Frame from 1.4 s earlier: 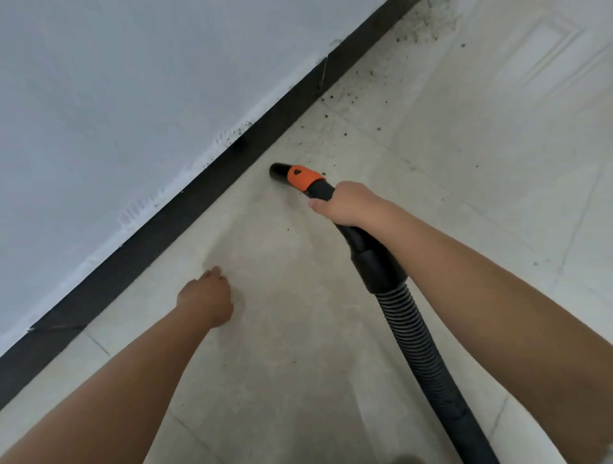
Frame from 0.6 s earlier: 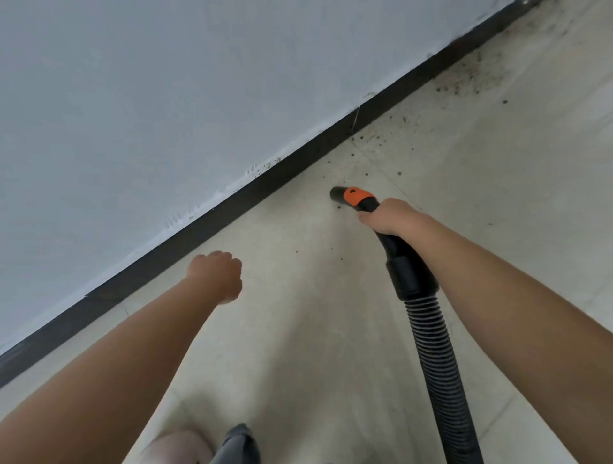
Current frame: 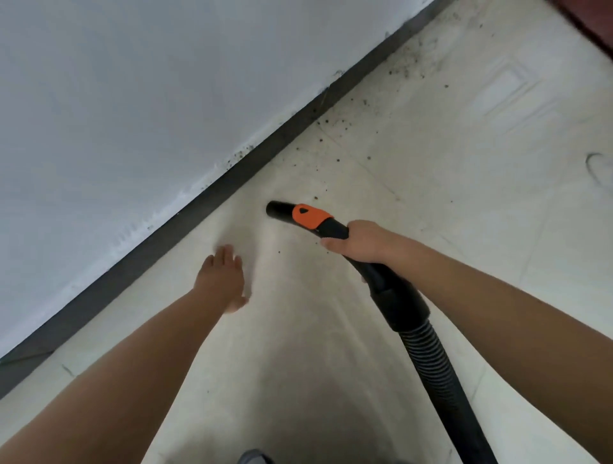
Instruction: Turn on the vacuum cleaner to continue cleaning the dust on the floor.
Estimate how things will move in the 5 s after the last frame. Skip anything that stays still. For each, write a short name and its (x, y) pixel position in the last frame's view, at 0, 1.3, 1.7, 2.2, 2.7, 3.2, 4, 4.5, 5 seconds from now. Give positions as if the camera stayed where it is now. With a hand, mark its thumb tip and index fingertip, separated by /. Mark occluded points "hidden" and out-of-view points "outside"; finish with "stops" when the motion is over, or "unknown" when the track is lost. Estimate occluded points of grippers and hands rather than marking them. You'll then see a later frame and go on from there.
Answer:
black vacuum hose with orange-collared handle: (367, 262) (384, 291) (411, 252) (443, 256) (451, 275) (445, 303) (362, 285) (404, 226) (425, 206)
left hand: (248, 290)/(235, 246) (235, 266)/(221, 239) (254, 269)/(240, 240) (265, 265)/(251, 235) (269, 270)/(257, 241) (265, 266)/(254, 237) (216, 282)/(199, 257) (243, 252)/(225, 227) (266, 228)/(253, 223)
right hand: (318, 239)/(339, 245) (334, 276)/(355, 273) (364, 233)/(384, 235) (395, 231)/(422, 241) (395, 251)/(426, 263) (386, 281)/(411, 286) (316, 260)/(330, 257) (363, 203)/(380, 209) (381, 186)/(408, 191)

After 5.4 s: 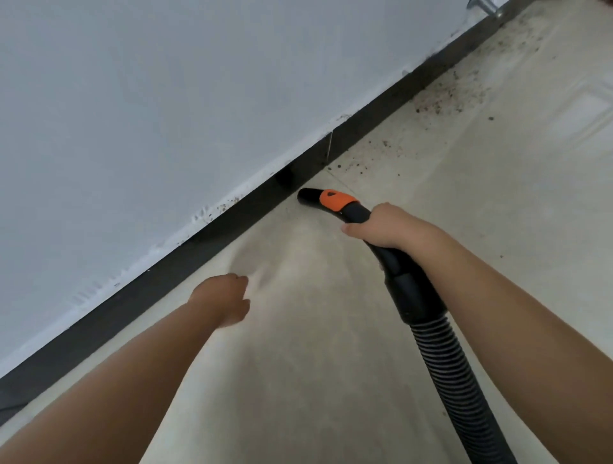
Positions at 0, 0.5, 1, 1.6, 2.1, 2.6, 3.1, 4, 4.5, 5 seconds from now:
black vacuum hose with orange-collared handle: (391, 255) (350, 276) (396, 213) (299, 344) (409, 231) (384, 262) (407, 277) (346, 305) (309, 328) (363, 266)
left hand: (249, 292)/(245, 271) (237, 289)/(226, 256) (232, 282)/(230, 265) (185, 330)/(189, 302) (210, 302)/(205, 306) (254, 292)/(245, 269) (256, 287)/(250, 264) (157, 343)/(159, 302) (166, 375)/(126, 361) (179, 358)/(153, 335)
right hand: (341, 226)/(360, 227) (291, 234)/(321, 236) (355, 172)/(380, 184) (235, 307)/(265, 295) (355, 204)/(378, 209) (324, 236)/(344, 237) (343, 261)/(369, 258) (282, 288)/(308, 283) (239, 318)/(262, 306) (297, 256)/(324, 251)

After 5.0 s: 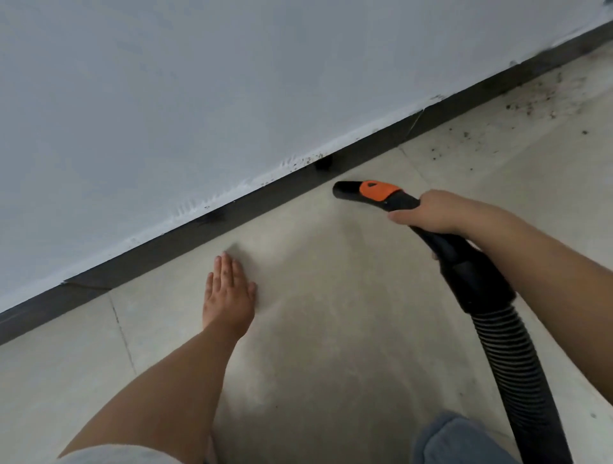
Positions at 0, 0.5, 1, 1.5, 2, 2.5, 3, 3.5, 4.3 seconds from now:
black vacuum hose with orange-collared handle: (445, 241) (555, 287) (577, 272) (584, 259) outside (607, 228) (554, 220) (548, 201) (546, 178)
left hand: (251, 276)/(231, 251) (376, 237)/(362, 209) (398, 203)/(384, 182) (420, 201)/(412, 176) (416, 189)/(401, 171) (408, 180)/(408, 175) (396, 186)/(393, 167) (403, 171)/(402, 160) (396, 170)/(406, 158)
right hand: (384, 216)/(408, 219) (488, 241)/(507, 251) (523, 227)/(530, 235) (529, 211)/(548, 222) (550, 183)/(576, 196) (543, 183)/(569, 199) (512, 172)/(526, 184) (504, 162)/(514, 169) (503, 140)/(515, 146)

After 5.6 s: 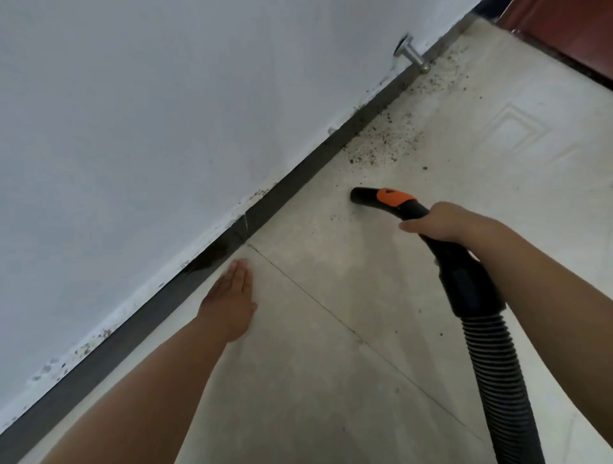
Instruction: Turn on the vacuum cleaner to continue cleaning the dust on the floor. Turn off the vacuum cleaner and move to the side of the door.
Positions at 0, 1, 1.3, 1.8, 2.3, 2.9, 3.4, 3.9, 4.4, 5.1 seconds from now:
black vacuum hose with orange-collared handle: (449, 252) (424, 292) (465, 275) (452, 299) (393, 272) (352, 312) (370, 316) (430, 304) (497, 342) hidden
left hand: (255, 294)/(246, 259) (257, 296)/(245, 261) (259, 299)/(246, 262) (241, 305)/(229, 271) (228, 312)/(215, 277) (206, 324)/(200, 289) (196, 335)/(197, 298) (254, 309)/(248, 277) (311, 262)/(305, 271) unknown
right hand: (396, 224)/(419, 225) (363, 263)/(381, 260) (411, 246)/(432, 249) (398, 264)/(417, 262) (345, 241)/(366, 238) (297, 286)/(316, 277) (317, 279)/(334, 273) (380, 265)/(401, 266) (468, 343)/(478, 310) unknown

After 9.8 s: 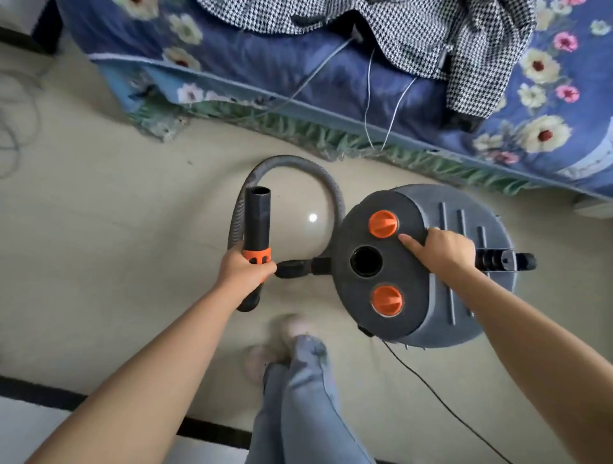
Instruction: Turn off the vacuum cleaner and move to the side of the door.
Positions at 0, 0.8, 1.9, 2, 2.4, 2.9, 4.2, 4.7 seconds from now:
black vacuum hose with orange-collared handle: (256, 261) (246, 240) (182, 213) (165, 207) (176, 193) (228, 189) (201, 175) (234, 195)
grey vacuum cleaner canister with orange knobs: (421, 266) (398, 292) (364, 243) (362, 236) (393, 251) (385, 251) (296, 274) (272, 306)
left hand: (269, 266)/(267, 256) (260, 243)/(258, 233) (191, 216)/(181, 205) (175, 209)/(163, 198) (186, 193)/(179, 182) (238, 198)/(235, 186) (209, 196)/(217, 180) (232, 215)/(250, 199)
right hand: (403, 232)/(431, 244) (393, 248)/(418, 263) (350, 156)/(362, 182) (338, 149)/(354, 174) (367, 194)/(386, 206) (396, 242)/(423, 253) (242, 266)/(258, 298) (216, 298)/(215, 324)

